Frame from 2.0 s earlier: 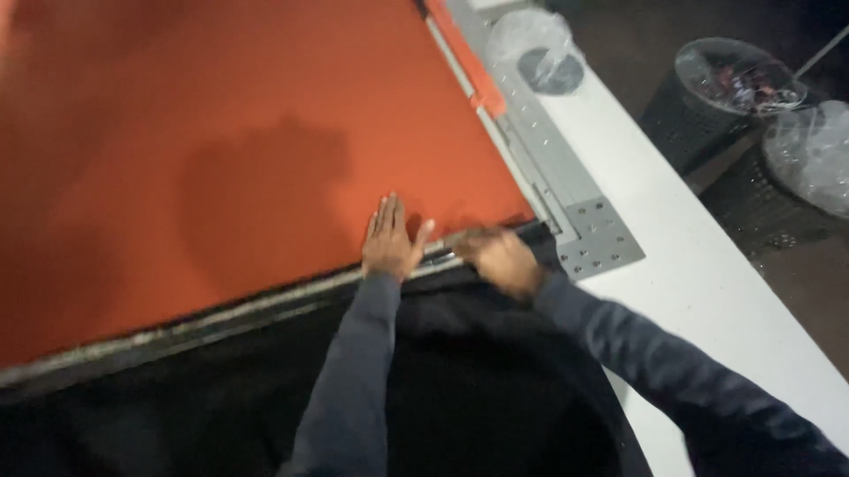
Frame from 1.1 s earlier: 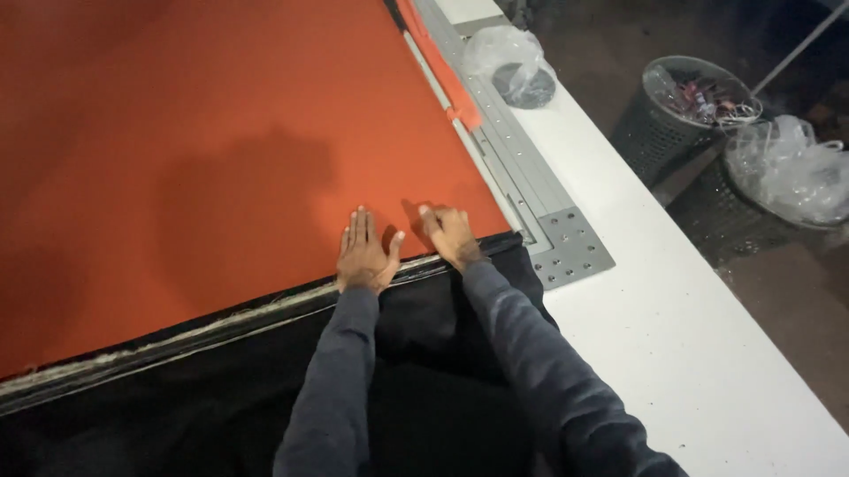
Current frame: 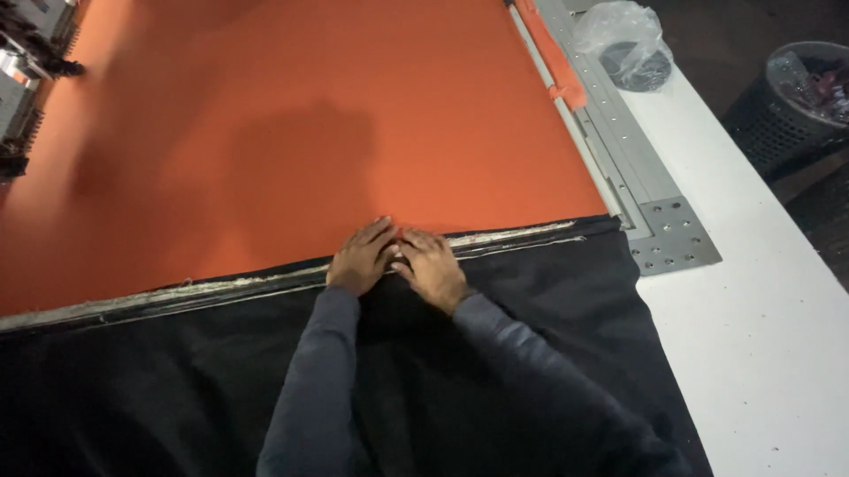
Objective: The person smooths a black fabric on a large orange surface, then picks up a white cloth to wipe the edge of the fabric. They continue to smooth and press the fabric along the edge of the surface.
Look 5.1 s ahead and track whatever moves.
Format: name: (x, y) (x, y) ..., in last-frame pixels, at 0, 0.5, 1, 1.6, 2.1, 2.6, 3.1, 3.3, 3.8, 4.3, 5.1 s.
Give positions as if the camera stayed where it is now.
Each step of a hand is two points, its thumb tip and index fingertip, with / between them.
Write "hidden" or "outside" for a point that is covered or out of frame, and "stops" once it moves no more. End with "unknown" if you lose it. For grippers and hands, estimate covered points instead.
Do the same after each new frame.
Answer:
black fabric with frayed pale edge: (292, 371) (292, 383) (301, 385) (289, 365) (309, 365) (310, 366) (317, 379) (319, 383) (320, 379) (344, 355) (343, 351)
left hand: (396, 248)/(393, 231) (336, 285)/(326, 269) (337, 273)/(325, 268) (407, 246)/(404, 232) (513, 236)/(491, 222) (505, 226)/(487, 223) (507, 302)/(485, 258) (481, 316)/(478, 286) (494, 304)/(493, 296) (509, 211)/(487, 184) (499, 210)/(476, 182)
right hand: (390, 263)/(398, 246) (340, 284)/(359, 262) (339, 271)/(358, 256) (509, 237)/(517, 231) (518, 236)/(531, 226) (510, 223)/(521, 219) (528, 238)/(529, 231) (531, 240)/(520, 231) (536, 240)/(520, 237) (526, 240)/(525, 240) (581, 107)/(602, 142)

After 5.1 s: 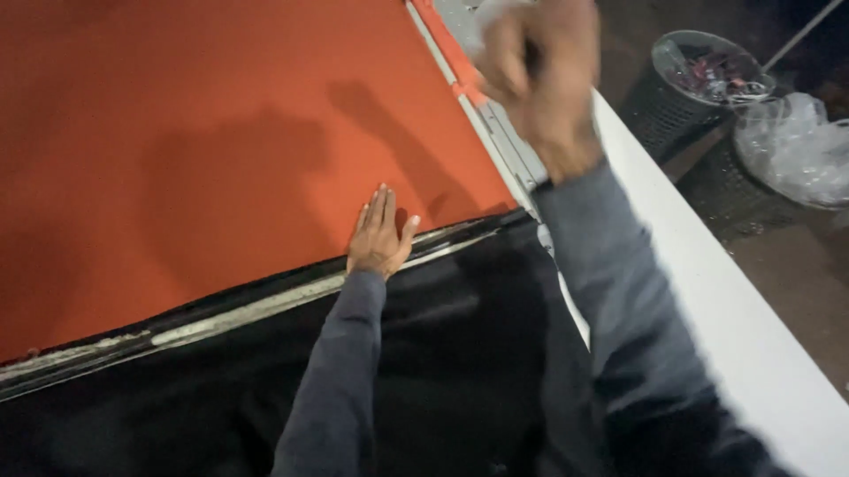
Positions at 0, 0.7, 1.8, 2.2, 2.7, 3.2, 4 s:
black fabric with frayed pale edge: (252, 404) (243, 418) outside (194, 462) (177, 450) (173, 448) (188, 444)
left hand: (416, 219)/(390, 190) (421, 235)/(414, 206) (302, 385)/(301, 362) (192, 261)/(181, 242) (235, 279)/(211, 247) stops
right hand: (480, 105)/(507, 141) (421, 201)/(433, 209) (262, 307)/(243, 302) (259, 307)/(247, 302) (257, 308)/(246, 302) (247, 303)/(234, 299) (230, 230)/(235, 270)

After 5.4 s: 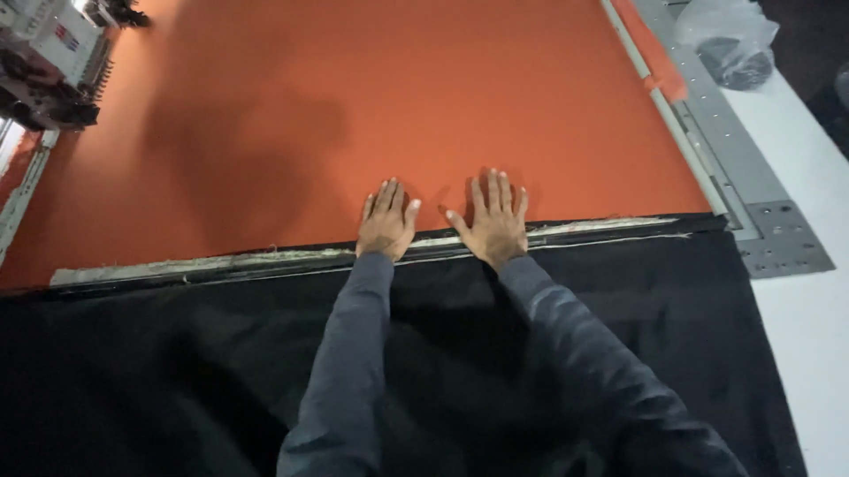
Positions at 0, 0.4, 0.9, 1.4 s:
left hand: (418, 204)/(401, 187) (398, 219)/(378, 191) (371, 218)/(323, 209) (357, 225)/(306, 217)
right hand: (445, 210)/(474, 182) (447, 211)/(475, 184) (439, 225)/(466, 195) (435, 224)/(454, 195)

